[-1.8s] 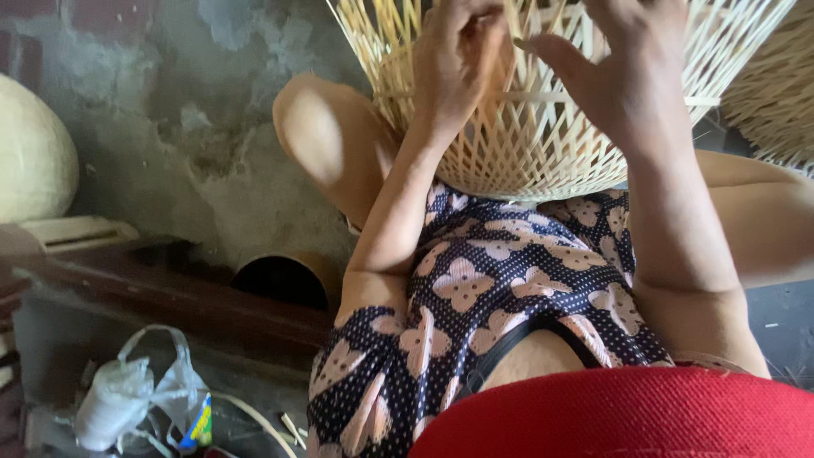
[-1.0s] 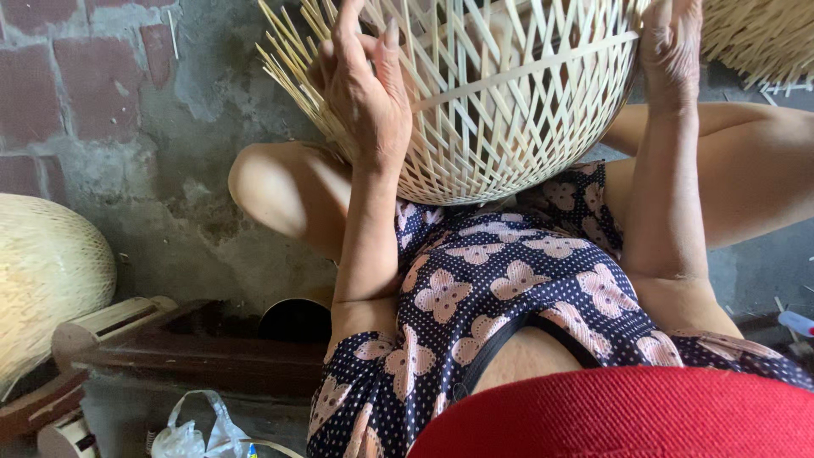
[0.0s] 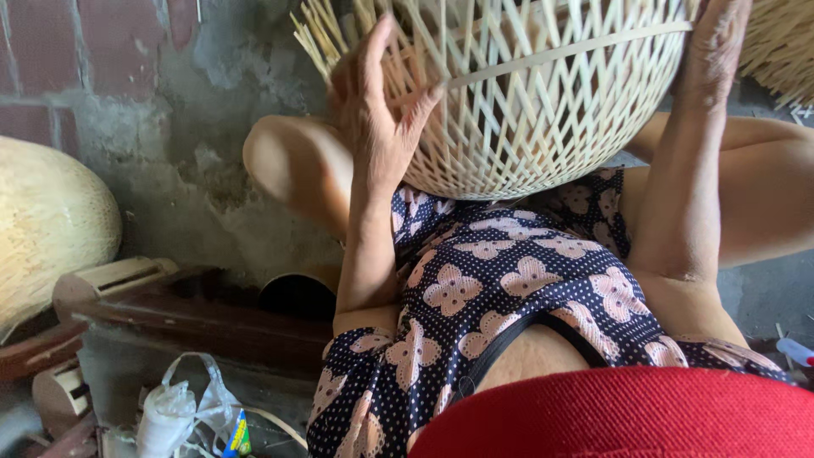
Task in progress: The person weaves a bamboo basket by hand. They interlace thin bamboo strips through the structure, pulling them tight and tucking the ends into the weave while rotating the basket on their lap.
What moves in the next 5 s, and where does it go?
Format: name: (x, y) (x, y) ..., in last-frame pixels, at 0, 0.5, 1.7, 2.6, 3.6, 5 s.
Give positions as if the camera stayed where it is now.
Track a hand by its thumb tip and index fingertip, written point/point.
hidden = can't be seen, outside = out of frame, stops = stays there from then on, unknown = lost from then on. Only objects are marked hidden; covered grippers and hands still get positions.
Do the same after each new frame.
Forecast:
open-weave bamboo basket: (515, 83) (506, 87) (502, 79) (499, 82) (503, 76) (503, 69)
left hand: (450, 88)/(384, 19) (436, 73)/(352, 32) (318, 74)/(351, 63) (327, 64)/(317, 48) (480, 32)/(466, 1) (521, 30)/(512, 7)
right hand: outside outside outside outside (703, 7)/outside (545, 25)/(550, 8)

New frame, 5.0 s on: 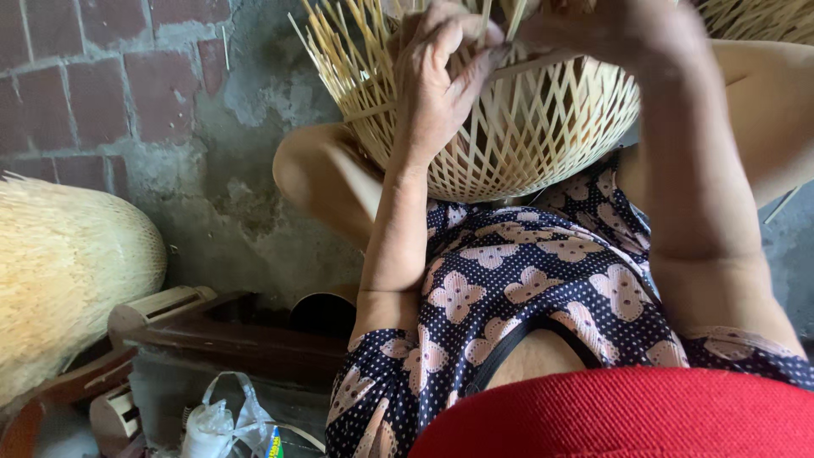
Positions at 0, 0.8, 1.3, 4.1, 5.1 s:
left hand: (504, 49)/(491, 30) (462, 37)/outside (477, 50)/(468, 46) (420, 54)/(376, 18) (415, 84)/(405, 85)
right hand: (526, 43)/(529, 26) (480, 59)/(480, 37) unknown

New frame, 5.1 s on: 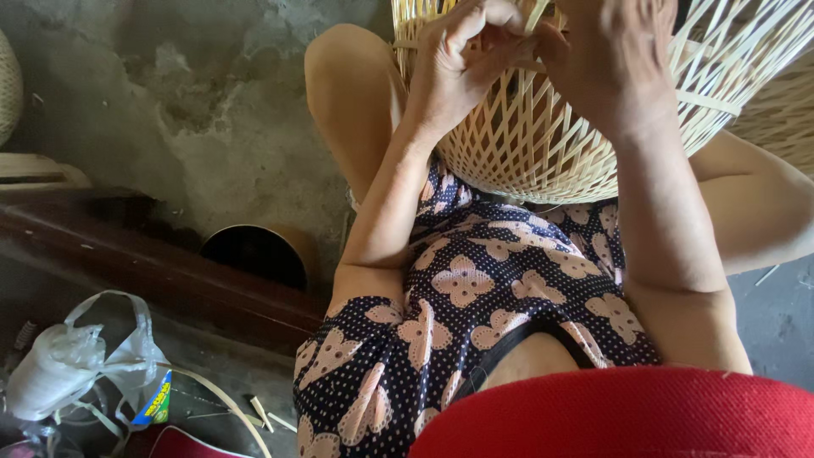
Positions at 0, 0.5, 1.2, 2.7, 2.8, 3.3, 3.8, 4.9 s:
open-weave bamboo basket: (575, 87) (578, 87) (583, 89) (577, 91) (573, 92) (544, 102) (549, 95) (554, 103)
left hand: (524, 43)/(520, 37) (528, 43)/(521, 32) (497, 30)/outside (576, 131)/(585, 50) (561, 127)/(563, 53) (380, 17)/outside (393, 0)/outside (480, 28)/outside

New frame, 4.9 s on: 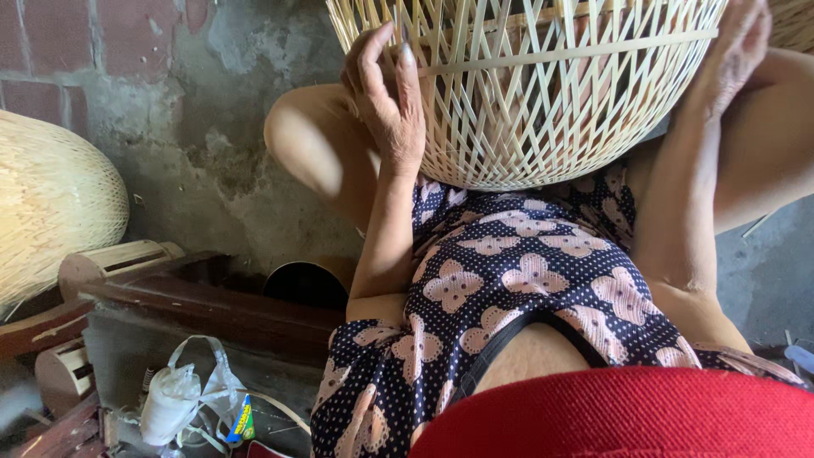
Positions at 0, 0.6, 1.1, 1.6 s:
open-weave bamboo basket: (534, 79) (517, 83) (512, 78) (507, 81)
left hand: (407, 54)/(389, 28) (457, 68)/(443, 59) (486, 53)/(474, 38) (504, 42)/(486, 4)

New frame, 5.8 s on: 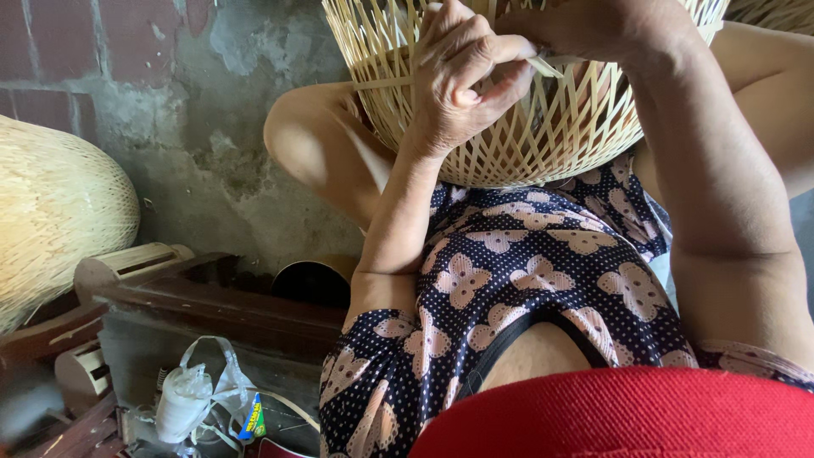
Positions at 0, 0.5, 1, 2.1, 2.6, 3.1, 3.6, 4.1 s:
left hand: (528, 49)/(522, 53) (530, 43)/(517, 46) (527, 38)/(515, 31) (518, 44)/(504, 31) (528, 32)/(527, 4) (532, 30)/(522, 26) (528, 13)/outside (539, 37)/(540, 16)
right hand: (504, 23)/(516, 12) (519, 19)/(523, 18) (562, 23)/(555, 24) unknown

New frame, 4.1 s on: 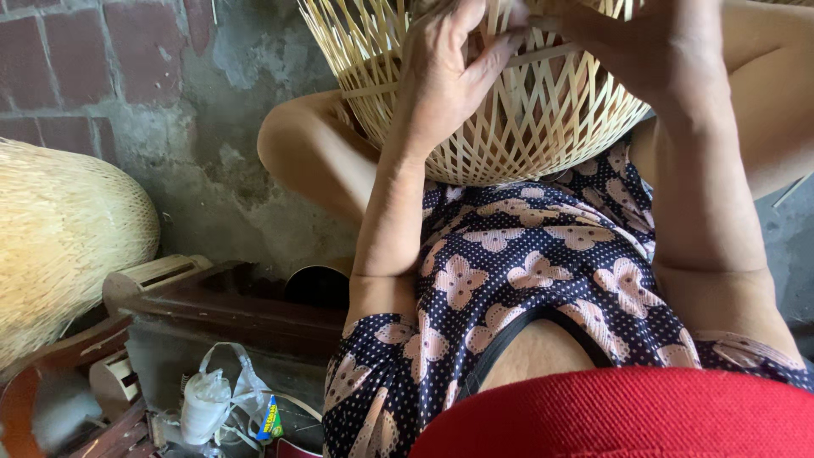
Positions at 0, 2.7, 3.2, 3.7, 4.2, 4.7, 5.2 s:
right hand: (570, 24)/(574, 11) (495, 134)/(518, 79) (494, 133)/(513, 77) (544, 114)/(557, 71) (519, 148)/(527, 102) (534, 142)/(546, 99) (534, 136)/(545, 95)

